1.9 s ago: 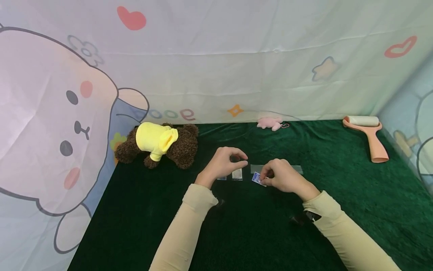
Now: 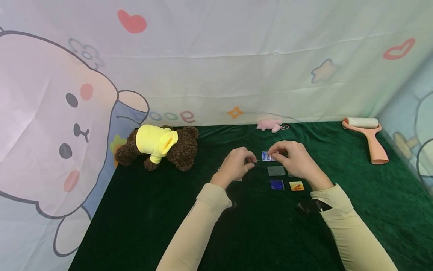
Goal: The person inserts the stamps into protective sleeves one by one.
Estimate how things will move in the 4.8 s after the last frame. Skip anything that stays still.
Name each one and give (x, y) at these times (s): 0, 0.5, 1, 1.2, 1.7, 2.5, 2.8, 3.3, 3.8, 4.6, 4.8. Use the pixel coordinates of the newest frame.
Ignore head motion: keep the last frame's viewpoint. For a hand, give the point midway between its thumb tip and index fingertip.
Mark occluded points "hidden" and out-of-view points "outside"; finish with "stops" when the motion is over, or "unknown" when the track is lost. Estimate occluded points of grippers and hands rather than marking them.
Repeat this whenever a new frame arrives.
blue and white patterned stamp: (268, 157) (265, 152) (261, 155) (261, 155) (258, 155) (258, 159) (256, 160) (254, 160) stops
left hand: (251, 162) (245, 161) (241, 160) (242, 160) (242, 160) (243, 159) (245, 159) (245, 157) (248, 160) stops
right hand: (266, 153) (262, 151) (259, 153) (260, 152) (258, 152) (257, 156) (256, 156) (255, 159) (254, 158) (255, 155) (255, 154)

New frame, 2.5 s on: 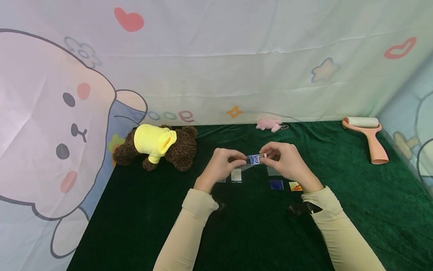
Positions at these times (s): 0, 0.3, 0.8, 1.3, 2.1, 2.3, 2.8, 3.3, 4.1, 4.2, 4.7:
blue and white patterned stamp: (257, 159) (255, 160) (253, 161) (253, 160) (251, 159) (251, 160) (250, 162) (251, 162) (255, 169) stops
left hand: (243, 159) (244, 159) (244, 157) (247, 160) (246, 159) (248, 159) (250, 160) stops

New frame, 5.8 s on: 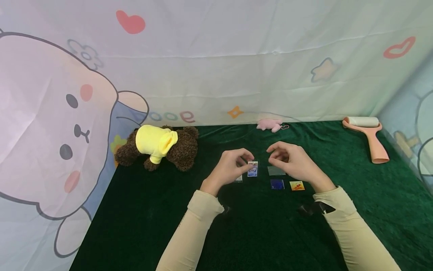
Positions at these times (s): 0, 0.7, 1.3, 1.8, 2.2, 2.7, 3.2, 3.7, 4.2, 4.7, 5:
dark blue stamp: (277, 184) (277, 184) (277, 184) (277, 184) (277, 184) (277, 184) (277, 184) (278, 184) (279, 184) (282, 182) (285, 177)
left hand: (250, 161) (248, 169) (249, 170) (251, 167) (256, 165) (262, 162) (263, 163) (264, 163) (266, 163) stops
right hand: (264, 155) (269, 158) (270, 158) (274, 160) (276, 168) (273, 178) (273, 180) (273, 180) (273, 181) (277, 179) (280, 177)

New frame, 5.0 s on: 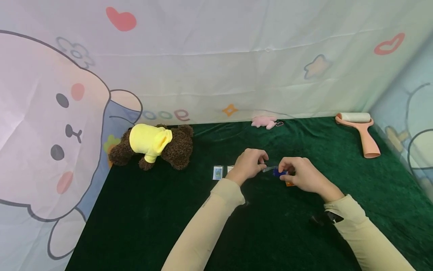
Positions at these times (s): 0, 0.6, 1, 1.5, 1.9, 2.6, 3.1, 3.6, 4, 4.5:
dark blue stamp: (279, 173) (276, 161) (266, 156) (259, 153) stops
clear plastic sleeve: (269, 169) (260, 157) (251, 157) stops
left hand: (263, 161) (253, 155) (246, 154) (242, 155) stops
right hand: (275, 173) (270, 159) (262, 157) (257, 151) stops

